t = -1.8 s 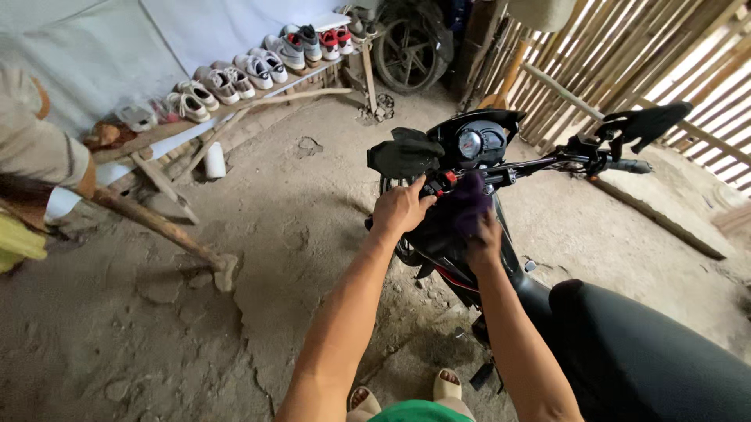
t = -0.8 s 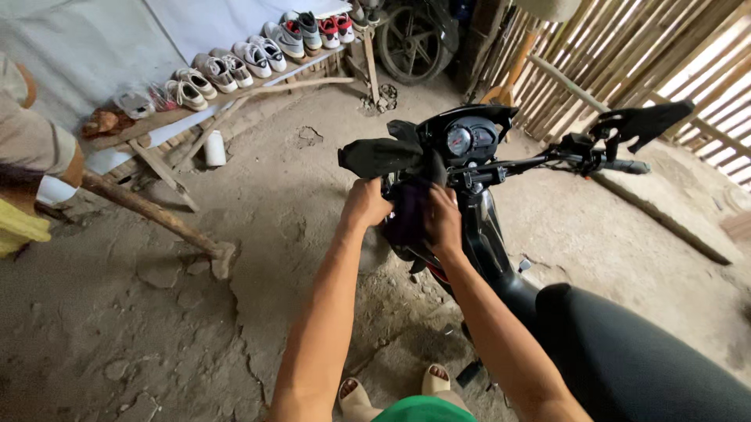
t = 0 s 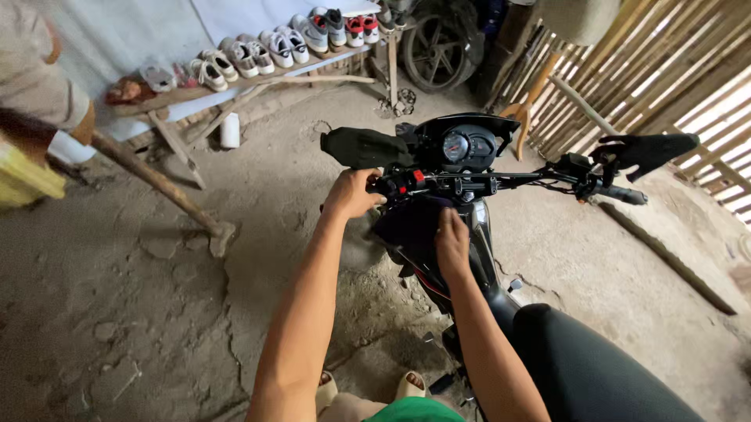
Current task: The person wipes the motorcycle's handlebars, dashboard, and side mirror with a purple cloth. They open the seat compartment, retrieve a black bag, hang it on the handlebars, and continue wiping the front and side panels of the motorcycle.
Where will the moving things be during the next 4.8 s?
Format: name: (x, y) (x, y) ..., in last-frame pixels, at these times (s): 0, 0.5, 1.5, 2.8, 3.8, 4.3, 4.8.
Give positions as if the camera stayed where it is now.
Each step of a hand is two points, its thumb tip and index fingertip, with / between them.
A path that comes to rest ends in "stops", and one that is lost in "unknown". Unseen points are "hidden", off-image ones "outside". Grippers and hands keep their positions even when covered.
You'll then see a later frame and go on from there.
purple cloth: (415, 225) (400, 213) (412, 179) (403, 179) (385, 221) (392, 217) (414, 239)
black motorcycle handlebar: (469, 183) (469, 177) (465, 186) (463, 185) (466, 190) (468, 194) (474, 198)
left hand: (384, 200)/(379, 172) (382, 193)/(381, 165) (390, 187)/(380, 164) (385, 191)/(384, 172) (385, 191)/(385, 177) (388, 194)/(390, 181) (384, 206)/(394, 181)
right hand: (443, 211)/(432, 217) (418, 207)/(419, 197) (409, 186)/(410, 174) (406, 199)/(409, 182) (392, 222)/(406, 199) (386, 239)/(388, 211) (433, 228)/(441, 217)

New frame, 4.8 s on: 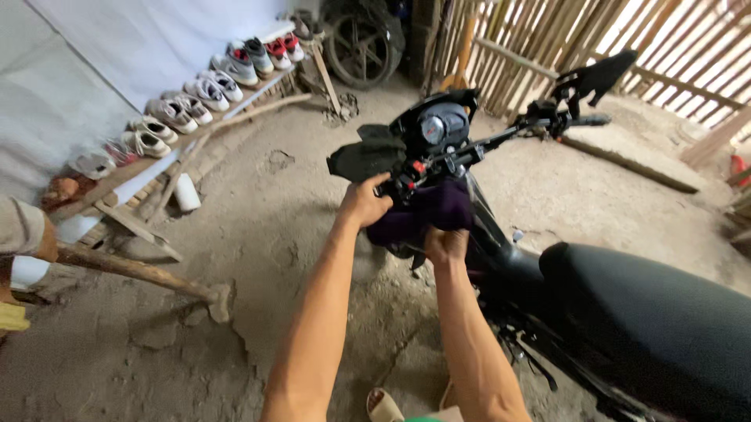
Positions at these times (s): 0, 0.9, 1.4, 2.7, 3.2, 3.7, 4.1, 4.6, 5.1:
purple cloth: (427, 213) (413, 210) (405, 210) (389, 198) (374, 199) (360, 199) (373, 208) (373, 209) (338, 233)
left hand: (390, 194)/(389, 167) (396, 189)/(401, 163) (398, 191)/(401, 165) (393, 198)/(382, 187) (377, 192)/(377, 181) (356, 204)/(363, 192) (361, 192)/(372, 185) (355, 205)/(364, 197) (341, 215)/(342, 212)
right hand: (441, 197)/(443, 184) (414, 184)/(408, 176) (417, 169)/(404, 169) (404, 182)/(396, 180) (402, 191)/(397, 182) (397, 179)/(385, 187) (401, 207)/(394, 198) (404, 175)/(392, 181) (382, 216)/(374, 217)

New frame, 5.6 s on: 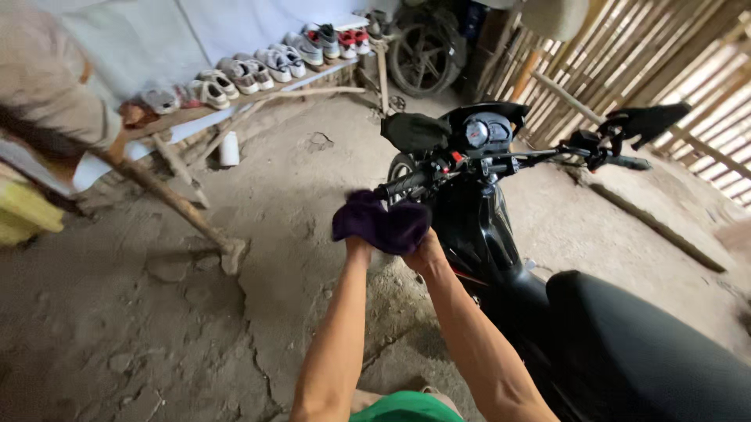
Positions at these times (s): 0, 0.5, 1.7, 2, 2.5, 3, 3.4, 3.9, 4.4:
purple cloth: (380, 223) (384, 163) (399, 140) (417, 123) (363, 129) (334, 170) (342, 155) (399, 106) (453, 148)
left hand: (373, 206)/(371, 194) (414, 152)/(421, 141) (432, 138)/(443, 131) (440, 127)/(451, 122) (388, 137)/(401, 128) (347, 184)/(353, 177) (354, 165)/(360, 162) (402, 115)/(402, 114) (457, 158)/(453, 160)
right hand: (414, 213)/(401, 209) (449, 212)/(439, 208) (475, 149)/(459, 158) (468, 178)/(452, 172) (440, 199)/(427, 191) (411, 224)/(401, 212) (404, 203)/(399, 187) (414, 180)/(421, 175) (448, 186)/(454, 183)

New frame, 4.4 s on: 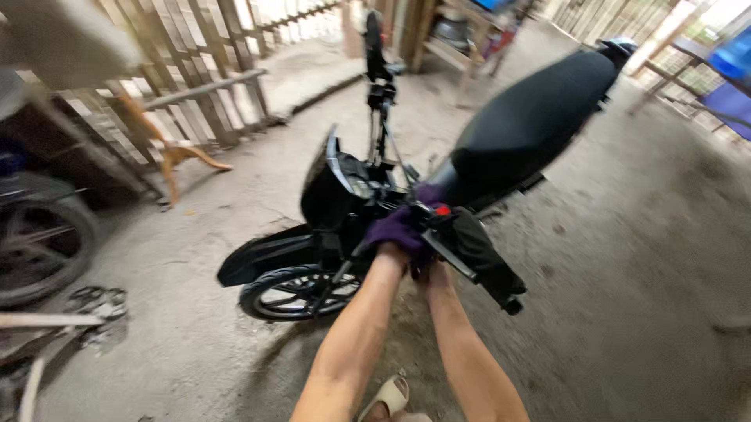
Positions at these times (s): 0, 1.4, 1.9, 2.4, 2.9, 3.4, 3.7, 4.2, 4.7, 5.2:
purple cloth: (399, 227) (397, 244) (409, 231) (432, 197) (419, 210) (394, 166) (404, 181) (378, 163) (375, 142) (383, 186)
left hand: (420, 226)/(417, 230) (409, 223)/(417, 232) (431, 213)/(432, 218) (447, 185)/(440, 185) (438, 201)/(436, 204) (388, 130)/(402, 148) (368, 144)/(374, 135) (361, 141)/(360, 140) (356, 141)/(353, 143) (358, 144)/(358, 147)
right hand: (429, 241)/(417, 234) (421, 249)/(418, 242) (426, 242)/(418, 241) (430, 237)/(422, 234) (414, 232)/(410, 226) (400, 190)/(397, 190) (445, 178)/(458, 183) (391, 157)/(407, 171) (380, 141)/(395, 153) (401, 198)/(421, 200)

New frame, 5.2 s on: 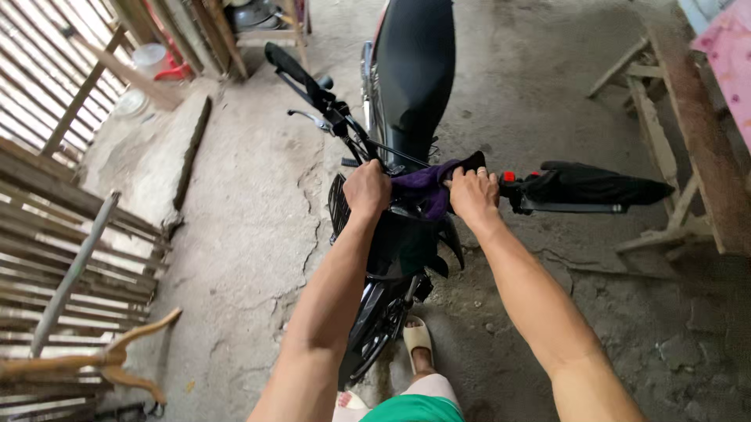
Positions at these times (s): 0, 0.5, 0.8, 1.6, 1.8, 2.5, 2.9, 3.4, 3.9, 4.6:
purple cloth: (429, 188) (395, 178) (370, 151) (368, 145) (374, 145) (381, 148) (391, 162) (415, 166) (415, 186) (427, 169)
black motorcycle handlebar: (399, 181) (399, 181) (399, 181) (399, 181) (399, 181) (399, 181) (399, 181) (399, 181) (399, 181) (413, 172)
left hand: (380, 173)/(379, 175) (374, 178)/(371, 181) (378, 176)/(374, 178) (377, 170)/(374, 171) (377, 167)/(375, 168) (365, 162)/(356, 139) (361, 161)/(353, 142) (372, 163)/(362, 145) (338, 169)/(346, 170) (378, 180)/(387, 176)
right hand: (448, 182)/(461, 168) (402, 168)/(415, 155) (375, 155)/(390, 147) (365, 148)/(384, 144) (368, 149)/(384, 144) (388, 153)/(393, 148) (408, 161)/(408, 154) (438, 166)/(439, 159) (442, 185)/(438, 177) (440, 154)/(453, 143)

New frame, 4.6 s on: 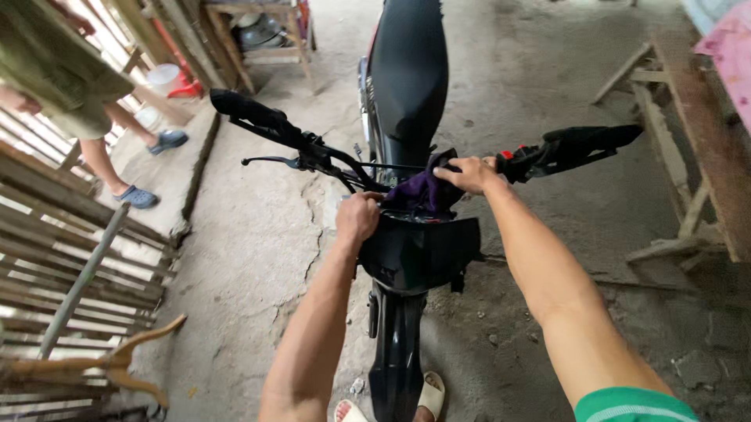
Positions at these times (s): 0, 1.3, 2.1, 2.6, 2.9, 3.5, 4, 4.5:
purple cloth: (422, 190) (423, 204) (416, 197) (390, 193) (385, 209) (404, 197) (420, 181) (432, 216)
black motorcycle handlebar: (411, 192) (369, 196) (359, 180) stops
left hand: (372, 201)/(383, 197) (369, 208)/(380, 212) (373, 206)/(379, 204) (360, 220)/(367, 216) (349, 217)/(361, 209) (375, 191)/(386, 170) (400, 184)/(409, 175) (373, 233)/(393, 203)
right hand: (436, 175)/(450, 163) (459, 201)/(463, 196) (415, 206)/(414, 195) (377, 210)/(374, 192) (389, 217)/(386, 208) (405, 224)/(413, 227) (408, 186)/(414, 184) (408, 226)/(415, 231)

